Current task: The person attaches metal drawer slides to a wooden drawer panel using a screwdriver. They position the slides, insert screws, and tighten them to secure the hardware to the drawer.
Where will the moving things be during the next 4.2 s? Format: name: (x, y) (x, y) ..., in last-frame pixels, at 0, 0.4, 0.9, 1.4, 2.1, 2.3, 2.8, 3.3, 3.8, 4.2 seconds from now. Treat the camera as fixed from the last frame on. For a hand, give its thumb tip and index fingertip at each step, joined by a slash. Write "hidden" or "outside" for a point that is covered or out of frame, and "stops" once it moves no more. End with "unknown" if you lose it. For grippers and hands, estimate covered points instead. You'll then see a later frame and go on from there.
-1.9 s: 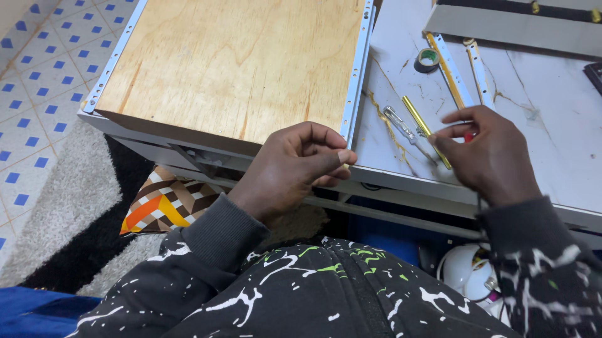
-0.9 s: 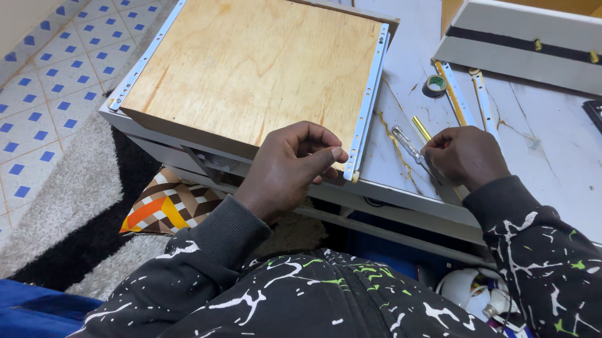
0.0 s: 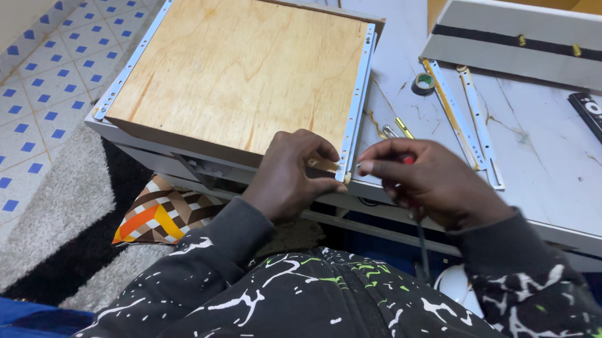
red-handled screwdriver: (414, 205) (394, 210) (391, 198) (378, 205) (375, 211) (376, 210) (375, 217) (436, 127) (388, 125) (373, 114)
small metal screw: (357, 167) (345, 171) (341, 170) (340, 170) (339, 169) (340, 169) (344, 171) (344, 169) stops
left hand: (344, 188)/(332, 162) (341, 189)/(329, 158) (340, 185)/(329, 157) (336, 182)/(328, 158) (336, 172)/(334, 165) (339, 171)/(336, 163) stops
right hand: (366, 164)/(364, 172) (350, 170)/(347, 173) (345, 169)/(346, 173) (343, 169)/(346, 176) (351, 167)/(351, 172) (352, 166)/(349, 171) (360, 173)/(353, 174) (551, 40)/(494, 94) (470, 37)/(439, 95) (417, 51)/(393, 43)

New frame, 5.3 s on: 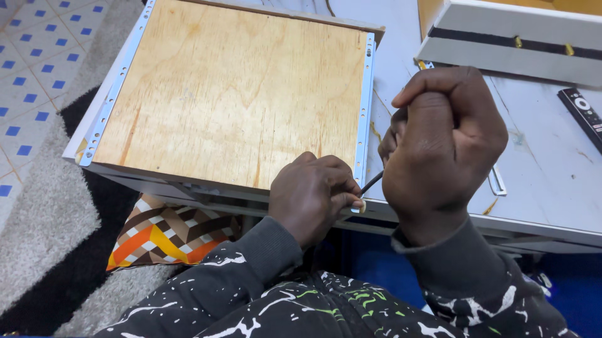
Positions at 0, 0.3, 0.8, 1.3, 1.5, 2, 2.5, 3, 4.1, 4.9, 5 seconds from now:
red-handled screwdriver: (384, 173) (380, 164) (375, 161) (408, 155) (387, 155) (377, 175) (400, 154) (398, 158) (396, 186) (394, 179) (388, 180)
left hand: (362, 204)/(353, 198) (359, 203)/(353, 198) (360, 204)/(354, 199) (360, 203)/(354, 198) (359, 203)/(354, 197) (362, 205)/(354, 197) (358, 202)/(355, 197) (358, 202)/(354, 196) (356, 208)/(356, 198) (362, 225)/(355, 194) (364, 219)/(354, 197)
right hand: (419, 88)/(403, 101) (415, 114)/(361, 96) (414, 92)/(394, 111) (439, 96)/(418, 37) (391, 94)/(344, 52) (414, 74)/(395, 87) (429, 88)/(394, 81) (460, 72)/(436, 89) (455, 103)/(438, 97) (452, 87)/(430, 119) (451, 87)/(428, 124)

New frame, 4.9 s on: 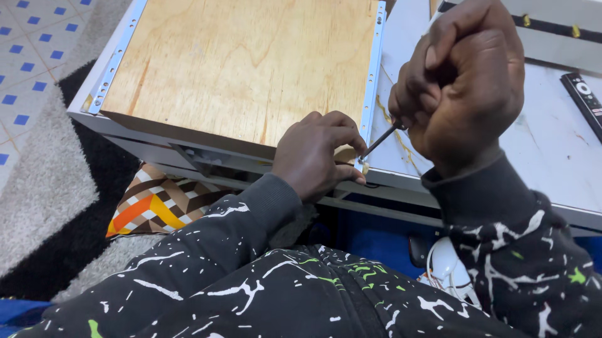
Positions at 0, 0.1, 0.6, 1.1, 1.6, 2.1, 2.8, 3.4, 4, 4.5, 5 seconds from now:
red-handled screwdriver: (400, 123) (394, 125) (402, 112) (393, 117) (395, 115) (387, 121) (410, 111) (395, 133) (381, 125) (388, 132) (371, 123)
left hand: (363, 185)/(358, 155) (365, 179)/(357, 158) (361, 166)/(358, 160) (360, 163)/(356, 160) (360, 164)/(359, 161) (361, 164)/(360, 162) (364, 167)/(359, 164) (369, 168)/(361, 159) (364, 164)/(360, 159) (370, 167)/(358, 163) (362, 163)/(360, 158)
right hand: (462, 26)/(439, 59) (462, 26)/(436, 66) (432, 12)/(401, 29) (446, 28)/(415, 35) (413, 40)/(359, 56) (437, 6)/(413, 84) (449, 26)/(388, 55) (494, 33)/(438, 85) (418, 20)/(414, 90) (485, 3)/(432, 83) (395, 20)/(405, 82)

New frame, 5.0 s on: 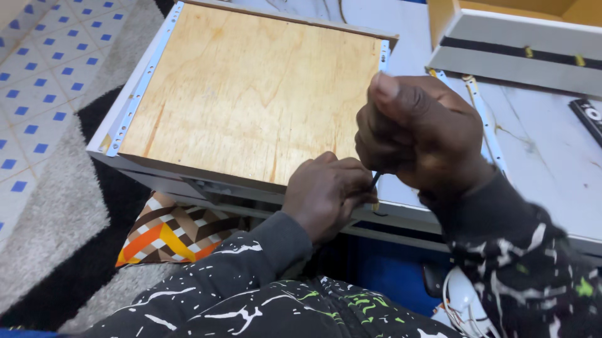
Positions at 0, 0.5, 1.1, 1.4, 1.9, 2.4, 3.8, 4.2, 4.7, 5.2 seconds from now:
red-handled screwdriver: (380, 172) (409, 166) (392, 175) (400, 167) (404, 181) (399, 159) (413, 168) (424, 164) (400, 165) (407, 174)
left hand: (371, 199)/(369, 194) (377, 201)/(371, 192) (376, 199)/(371, 193) (375, 200)/(370, 194) (377, 203)/(367, 195) (376, 200)/(370, 191) (374, 216)/(365, 191) (380, 216)/(372, 189) (378, 202)/(371, 193) (379, 205)/(371, 193)
right hand: (400, 78)/(413, 131) (502, 64)/(455, 123) (442, 84)/(443, 139) (443, 64)/(431, 126) (492, 81)/(445, 136) (429, 49)/(438, 116) (477, 88)/(450, 103) (472, 93)/(453, 68) (427, 76)/(408, 57) (455, 88)/(440, 87)

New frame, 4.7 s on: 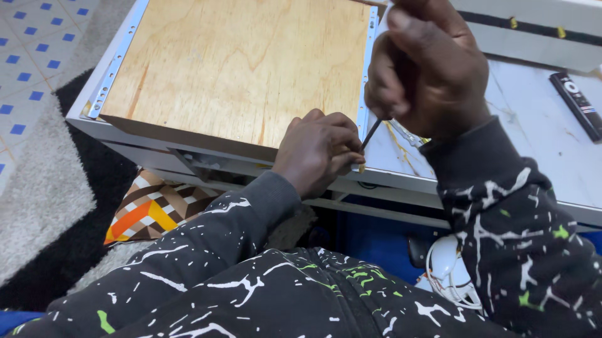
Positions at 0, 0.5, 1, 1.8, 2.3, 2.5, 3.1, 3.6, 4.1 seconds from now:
red-handled screwdriver: (383, 116) (389, 122) (372, 123) (432, 118) (405, 125) (405, 112) (399, 113) (388, 130) (385, 118)
left hand: (363, 163)/(357, 156) (363, 166)/(357, 156) (359, 166)/(355, 158) (350, 169)/(346, 156) (352, 177)/(345, 157) (352, 176)/(345, 156) (355, 175)/(347, 158) (363, 168)/(354, 160) (363, 163)/(357, 156)
right hand: (409, 21)/(391, 3) (434, 32)/(420, 30) (397, 25)/(384, 90) (579, 32)/(494, 82) (514, 24)/(451, 85) (481, 15)/(429, 62) (418, 31)/(384, 54) (446, 33)/(420, 21) (411, 12)/outside

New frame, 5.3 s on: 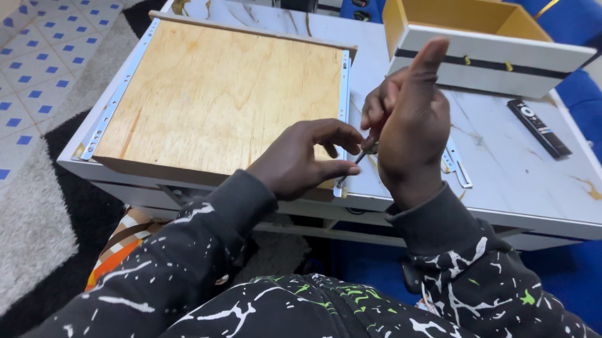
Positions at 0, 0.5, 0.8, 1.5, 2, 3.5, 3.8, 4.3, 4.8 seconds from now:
red-handled screwdriver: (369, 146) (360, 143) (362, 137) (373, 143) (359, 135) (364, 147) (357, 135) (374, 141) (375, 132)
left hand: (354, 172)/(356, 148) (359, 157)/(367, 155) (363, 156)/(366, 154) (362, 164)/(375, 161) (334, 193)/(334, 178) (369, 172)/(365, 150) (371, 156)/(378, 151) (384, 162)/(379, 158) (377, 156)/(378, 157)
right hand: (449, 50)/(397, 110) (362, 121)/(346, 112) (343, 100)/(369, 106) (377, 106)/(371, 105) (357, 110)/(346, 97) (354, 96)/(384, 120) (372, 126)/(354, 100) (360, 119)/(401, 114) (367, 127)/(355, 109)

